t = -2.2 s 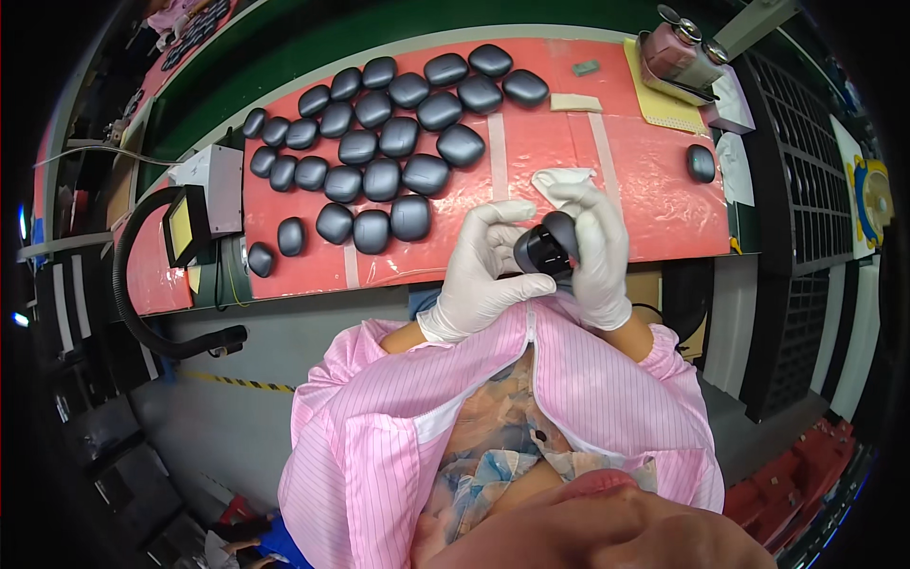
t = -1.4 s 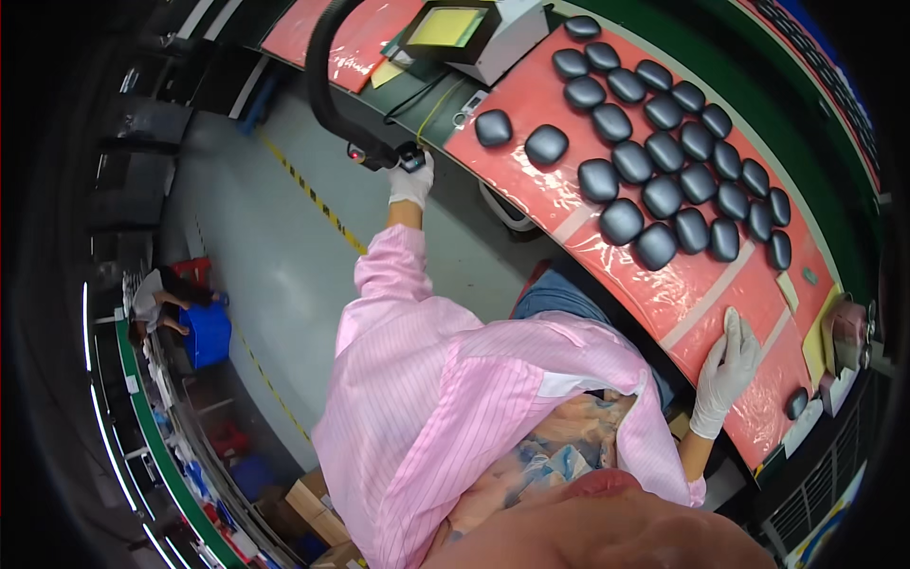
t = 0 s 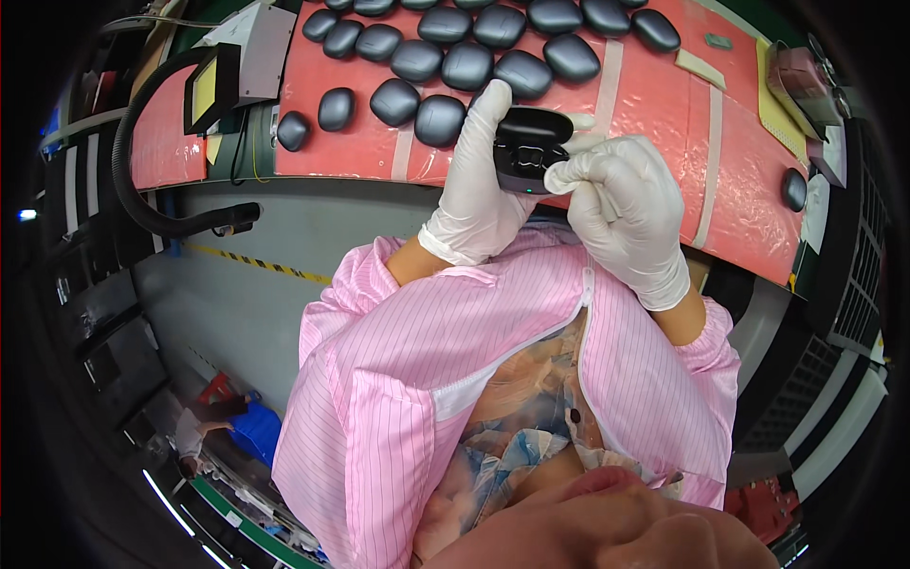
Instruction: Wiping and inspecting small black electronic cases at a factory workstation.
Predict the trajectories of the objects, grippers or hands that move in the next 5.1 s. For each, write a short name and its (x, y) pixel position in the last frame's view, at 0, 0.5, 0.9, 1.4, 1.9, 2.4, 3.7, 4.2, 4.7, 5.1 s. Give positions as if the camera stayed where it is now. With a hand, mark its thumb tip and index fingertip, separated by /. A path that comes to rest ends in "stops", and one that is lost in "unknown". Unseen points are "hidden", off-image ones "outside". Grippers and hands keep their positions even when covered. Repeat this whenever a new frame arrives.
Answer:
dark gray earbud case: (530, 151) (551, 151) (545, 159) (547, 157) (550, 155) (561, 125) (550, 132) (536, 106) (550, 103) (576, 136)
white wiping cloth: (566, 178) (634, 140) (619, 150) (588, 206) (707, 122) (827, 74) (587, 136) (541, 154) (539, 144) (667, 110)
left hand: (490, 81)/(566, 122) (521, 76)/(595, 130) (514, 86)/(604, 136) (546, 153)/(576, 111) (504, 115)/(592, 111) (507, 66)/(600, 73) (524, 131)/(577, 82) (483, 112)/(559, 55) (475, 59)/(576, 67) (523, 66)/(616, 108)
right hand: (588, 183)/(569, 175) (638, 164)/(636, 138) (641, 172)/(629, 139) (586, 204)/(569, 188) (717, 139)/(715, 112) unknown

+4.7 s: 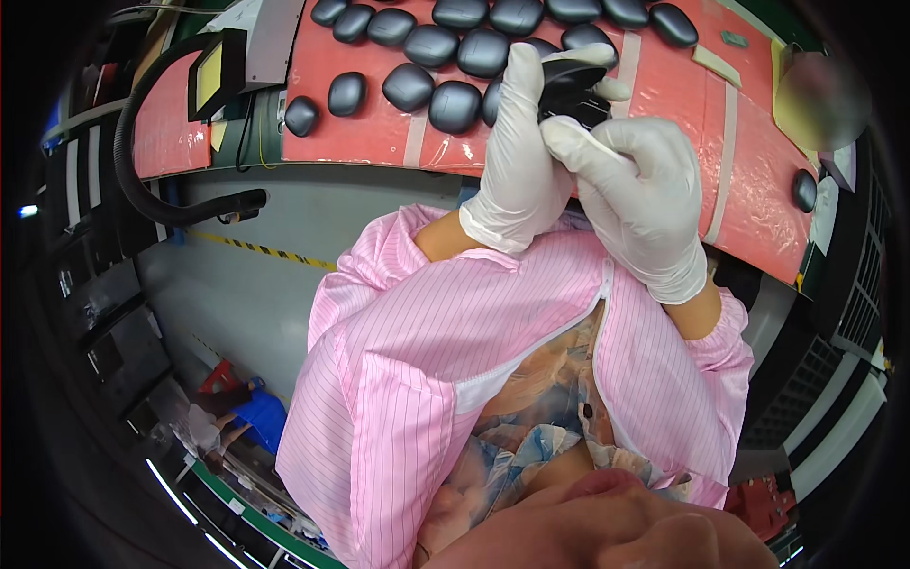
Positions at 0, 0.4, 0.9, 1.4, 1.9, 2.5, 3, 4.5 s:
dark gray earbud case: (572, 94) (591, 128) (593, 118) (597, 117) (612, 131) (606, 135) (615, 154) (646, 180)
white wiping cloth: (562, 135) (689, 107) (688, 109) (689, 115) (649, 142) (684, 128) (717, 147) (717, 147)
left hand: (497, 46)/(597, 59) (545, 55)/(636, 102) (559, 48)/(641, 106) (559, 45)/(643, 108) (640, 99)/(675, 101) (606, 98)/(656, 113) (626, 107)/(666, 133) (662, 222)/(695, 98)
right hand: (607, 157)/(577, 128) (680, 133)/(680, 103) (692, 126)/(690, 119) (696, 135)/(690, 119) (675, 158)/(665, 131) (684, 147)/(685, 114) (652, 184)/(671, 92) (717, 139)/(713, 118)

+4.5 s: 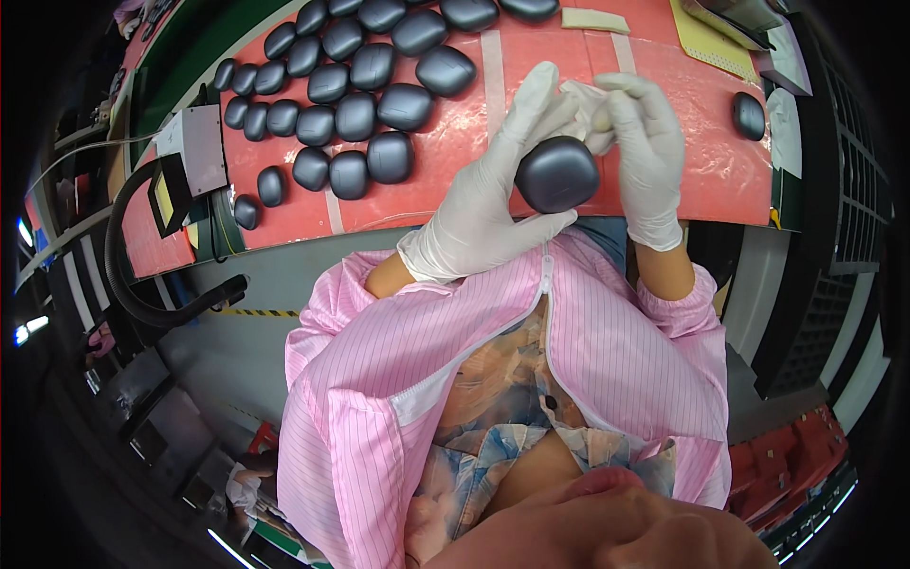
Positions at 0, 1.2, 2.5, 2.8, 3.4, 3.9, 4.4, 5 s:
dark gray earbud case: (556, 174) (721, 98) stops
dark gray earbud case: (529, 6) (608, 61) (351, 269) (271, 262) (324, 219) (442, 159) (450, 171) (466, 174)
white wiping cloth: (583, 111) (583, 111) (576, 103) (568, 102) (470, 136) (469, 144) (450, 199) (472, 181)
left hand: (563, 220)/(546, 79) (607, 31)/(624, 58) (316, 258)/(375, 240) (255, 264)/(261, 253) (249, 243)/(304, 189) (357, 129)/(454, 127) (378, 131)/(450, 140) (416, 145)/(486, 124)
right hand: (607, 105)/(599, 83) (638, 96)/(640, 45) (595, 116)/(585, 94) (586, 118)/(571, 94) (499, 146)/(474, 129) (485, 166)/(465, 166) (493, 189)/(471, 181) (512, 186)/(489, 167)

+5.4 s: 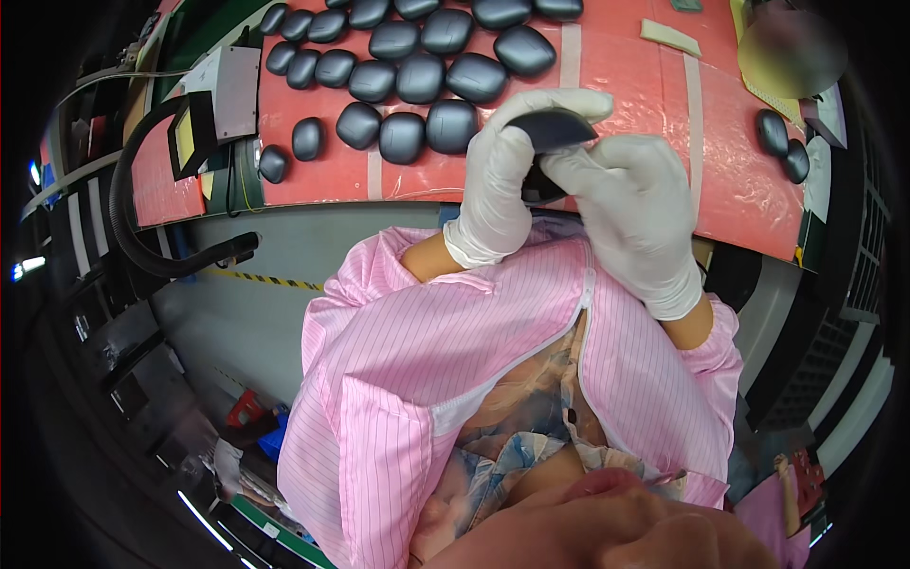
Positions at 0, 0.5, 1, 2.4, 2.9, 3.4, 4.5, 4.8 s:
dark gray earbud case: (549, 148) (561, 139) (552, 114) (507, 105) (523, 105) (550, 148) (570, 152) (572, 158)
white wiping cloth: (557, 166) hidden hidden (555, 107) (542, 133) (582, 138) (663, 127) (663, 127)
left hand: (494, 130)/(582, 107) (497, 76)/(606, 94) (505, 72)/(581, 56) (432, 80)/(526, 47) (456, 85)/(527, 53) (507, 80)/(582, 128) (558, 127)/(616, 129) (561, 132)/(616, 139)

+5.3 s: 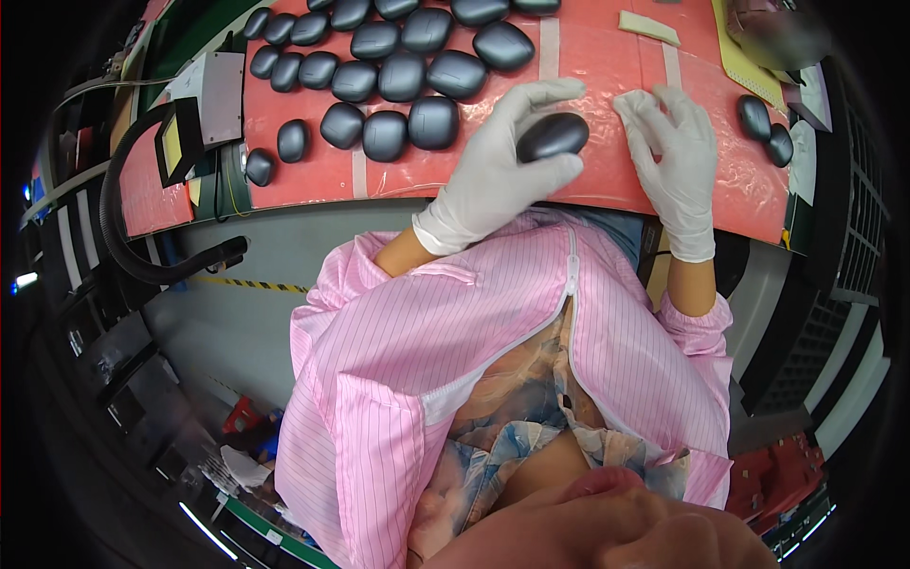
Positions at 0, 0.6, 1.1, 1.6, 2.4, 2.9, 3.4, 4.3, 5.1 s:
dark gray earbud case: (552, 138) (575, 144) (700, 116) (720, 120) (718, 125) (720, 116) (720, 119) (731, 99) (731, 99)
dark gray earbud case: hidden hidden hidden hidden hidden hidden hidden (604, 57) (603, 188)
left hand: (565, 157)/(572, 90) (580, 179)/(554, 48) (576, 177)/(593, 84) unknown
right hand: (649, 132)/(643, 97) (610, 147)/(599, 115) (691, 121)/(710, 99) (712, 117)/(725, 89) (715, 132)/(713, 108) (710, 128)/(730, 92) (711, 143)/(752, 104) (660, 88)/(648, 40) (666, 153)/(633, 122)

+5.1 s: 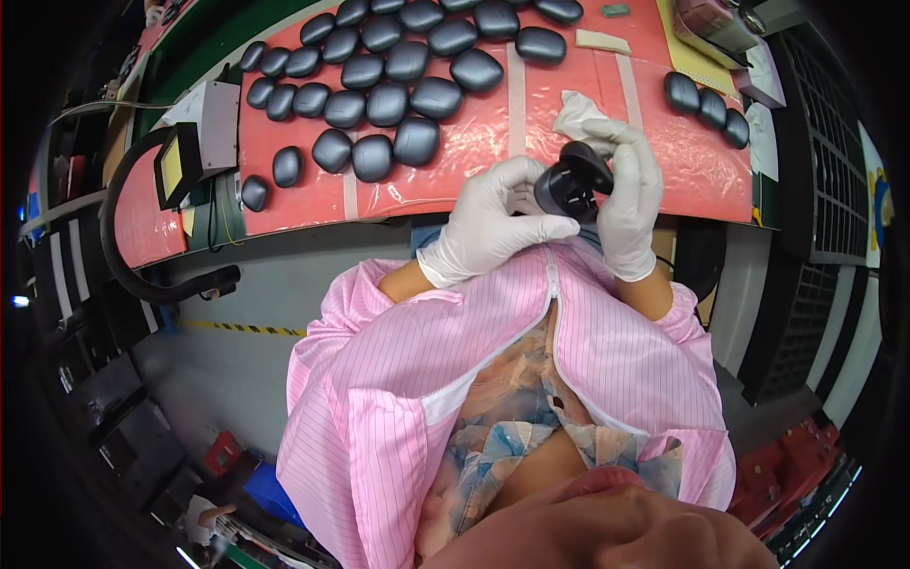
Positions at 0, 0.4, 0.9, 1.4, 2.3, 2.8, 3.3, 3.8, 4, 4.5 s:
white wiping cloth: (580, 117) (580, 117) (577, 151) (579, 136) (502, 130) (520, 146) (524, 162) (529, 160) (565, 120) (524, 150)
dark gray earbud case: (572, 185) (398, 241) (258, 268) (319, 286) (485, 121) (479, 147) (484, 160) (484, 161) (486, 158) (497, 159)
left hand: (568, 229)/(560, 188) (375, 238)/(452, 223) (239, 270)/(251, 257) (296, 275)/(339, 266) (432, 74)/(510, 89) (436, 95)/(506, 114) (439, 109)/(510, 122) (442, 108)/(523, 128) (434, 102)/(531, 129) (461, 120)/(521, 124)
right hand: (622, 143)/(591, 123) (607, 127)/(603, 96) (614, 132)/(609, 127) (595, 142)/(587, 122) (541, 147)/(497, 131) (548, 154)/(528, 144) (542, 167)/(519, 163) (552, 169)/(528, 154) (572, 150)/(556, 123) (550, 164)/(533, 142)

